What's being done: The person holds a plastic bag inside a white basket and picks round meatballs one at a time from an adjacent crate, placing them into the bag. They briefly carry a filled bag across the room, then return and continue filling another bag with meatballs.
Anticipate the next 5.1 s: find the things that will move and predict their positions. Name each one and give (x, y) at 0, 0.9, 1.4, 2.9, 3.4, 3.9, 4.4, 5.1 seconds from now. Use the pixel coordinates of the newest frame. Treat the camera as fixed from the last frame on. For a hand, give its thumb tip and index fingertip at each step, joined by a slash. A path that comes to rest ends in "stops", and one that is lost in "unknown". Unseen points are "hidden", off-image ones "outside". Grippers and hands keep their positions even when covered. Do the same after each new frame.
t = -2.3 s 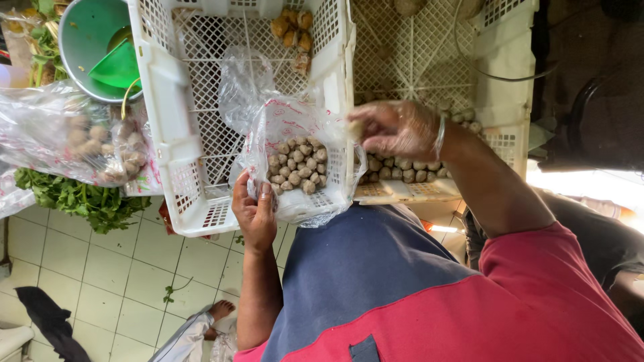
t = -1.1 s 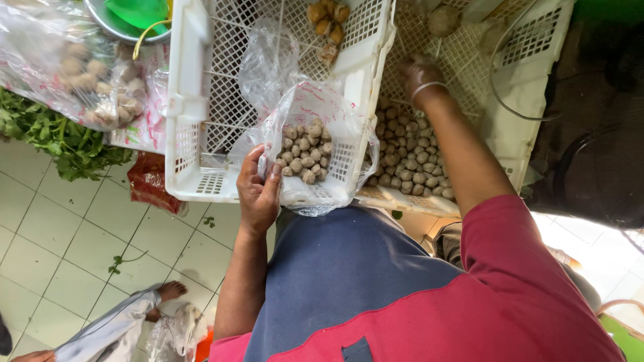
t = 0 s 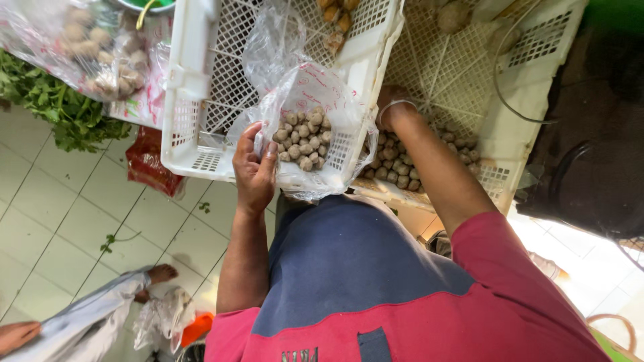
left hand: (275, 147)/(264, 126) (287, 142)/(283, 125) (278, 143)/(272, 126) (274, 150)/(266, 133) (281, 147)/(274, 129) (279, 146)/(273, 128) (274, 147)/(267, 131) (270, 147)/(259, 131)
right hand: (374, 110)/(374, 103) (406, 134)/(399, 123) (385, 136)/(390, 108) (418, 139)/(419, 140) (383, 138)/(380, 115) (401, 113)/(400, 108) (401, 98)/(402, 86) (392, 114)/(388, 92)

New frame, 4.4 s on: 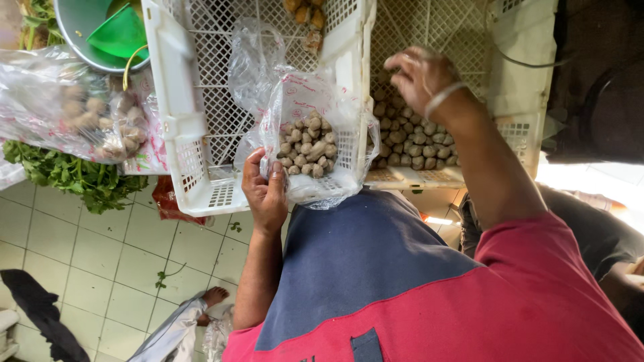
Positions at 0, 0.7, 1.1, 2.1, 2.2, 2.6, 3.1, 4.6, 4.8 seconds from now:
left hand: (279, 165)/(269, 151) (274, 166)/(260, 154) (280, 168)/(266, 155) (295, 156)/(287, 138) (293, 155)/(284, 138) (286, 162)/(275, 146) (276, 165)/(264, 151) stops
right hand: (393, 82)/(391, 70) (386, 104)/(377, 82) (386, 123)/(376, 111) (399, 138)/(392, 131) (402, 142)/(395, 137) (388, 115)/(387, 99) (403, 144)/(395, 137) (396, 131)/(392, 110) (449, 103)/(445, 96)

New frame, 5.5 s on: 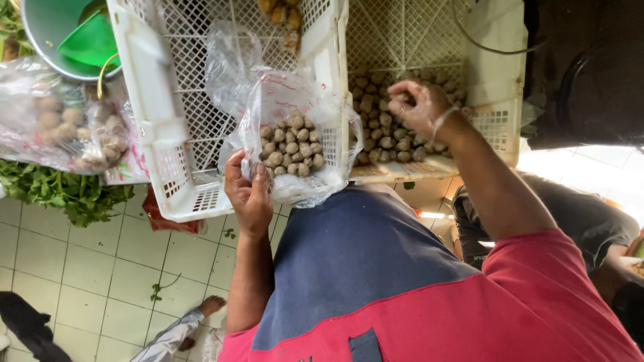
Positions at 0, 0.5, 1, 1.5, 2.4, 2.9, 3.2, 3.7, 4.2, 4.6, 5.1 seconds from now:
left hand: (262, 167)/(248, 151) (269, 163)/(257, 147) (277, 161)/(266, 143) (274, 164)/(263, 146) (280, 155)/(252, 130) (279, 152)/(274, 142) (274, 150)/(266, 142) (264, 152)/(257, 139) (264, 162)/(260, 149) (269, 163)/(259, 148) (275, 159)/(268, 147)
right hand: (384, 112)/(381, 100) (418, 125)/(411, 120) (388, 110)/(376, 93) (415, 117)/(415, 113) (386, 93)/(386, 87) (409, 111)/(401, 97) (415, 127)/(406, 115) (387, 113)/(385, 104) (408, 105)/(408, 89) (424, 104)/(413, 95) (409, 89)/(410, 83)

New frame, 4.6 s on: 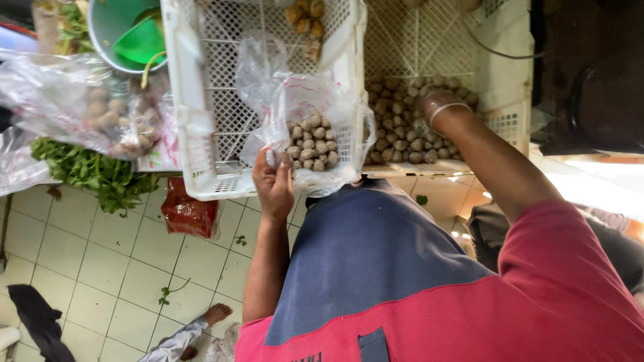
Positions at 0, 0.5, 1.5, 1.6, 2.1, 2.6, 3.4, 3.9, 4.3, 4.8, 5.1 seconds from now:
left hand: (287, 158)/(278, 144) (292, 155)/(287, 143) (293, 160)/(287, 148) (292, 160)/(287, 147) (290, 161)/(285, 148) (289, 160)/(284, 148) (290, 162)/(285, 149) (290, 161)/(286, 152) (297, 151)/(292, 139) (294, 146)/(289, 133) (294, 146)/(288, 133)
right hand: (435, 115)/(425, 107) (420, 99)/(422, 95) (444, 122)/(422, 111) (444, 123)/(428, 118) (406, 82)/(401, 73) (419, 109)/(416, 107) (423, 125)/(415, 115) (388, 109)/(381, 90) (431, 114)/(430, 92) (425, 119)/(426, 104) (424, 119)/(424, 106)

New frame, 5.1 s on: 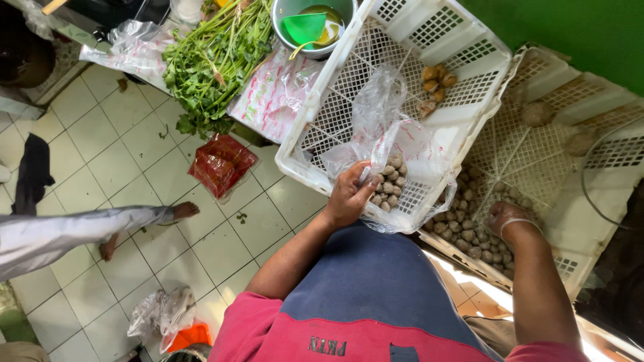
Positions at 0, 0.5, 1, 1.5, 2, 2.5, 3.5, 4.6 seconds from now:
clear plastic bag with pink print holding small meatballs: (399, 173) (401, 175) (400, 183) (398, 182) (391, 179) (387, 180) (395, 182) (397, 183)
left hand: (378, 179)/(379, 166) (375, 182)/(377, 172) (366, 191)/(368, 178) (365, 188)/(367, 175) (357, 183)/(357, 171) (350, 184)/(350, 174) (365, 191)/(366, 177) (364, 189)/(362, 180)
right hand: (482, 221)/(487, 210) (486, 222)/(490, 214) (529, 197)/(532, 193) (499, 233)/(495, 223) (495, 201)/(489, 186) (467, 187)/(461, 179) (501, 231)/(504, 227) (495, 211)/(498, 209)

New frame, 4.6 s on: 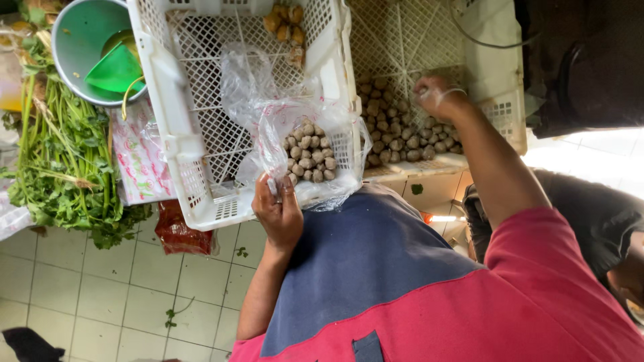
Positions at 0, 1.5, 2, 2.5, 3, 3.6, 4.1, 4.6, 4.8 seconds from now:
right hand: (415, 100)/(416, 95) (380, 71)/(378, 65) (398, 103)/(390, 97) (400, 66)/(390, 45) (417, 101)/(412, 92) (436, 89)/(431, 78) (393, 108)/(380, 93) (437, 110)/(428, 100) (440, 109)/(430, 99)

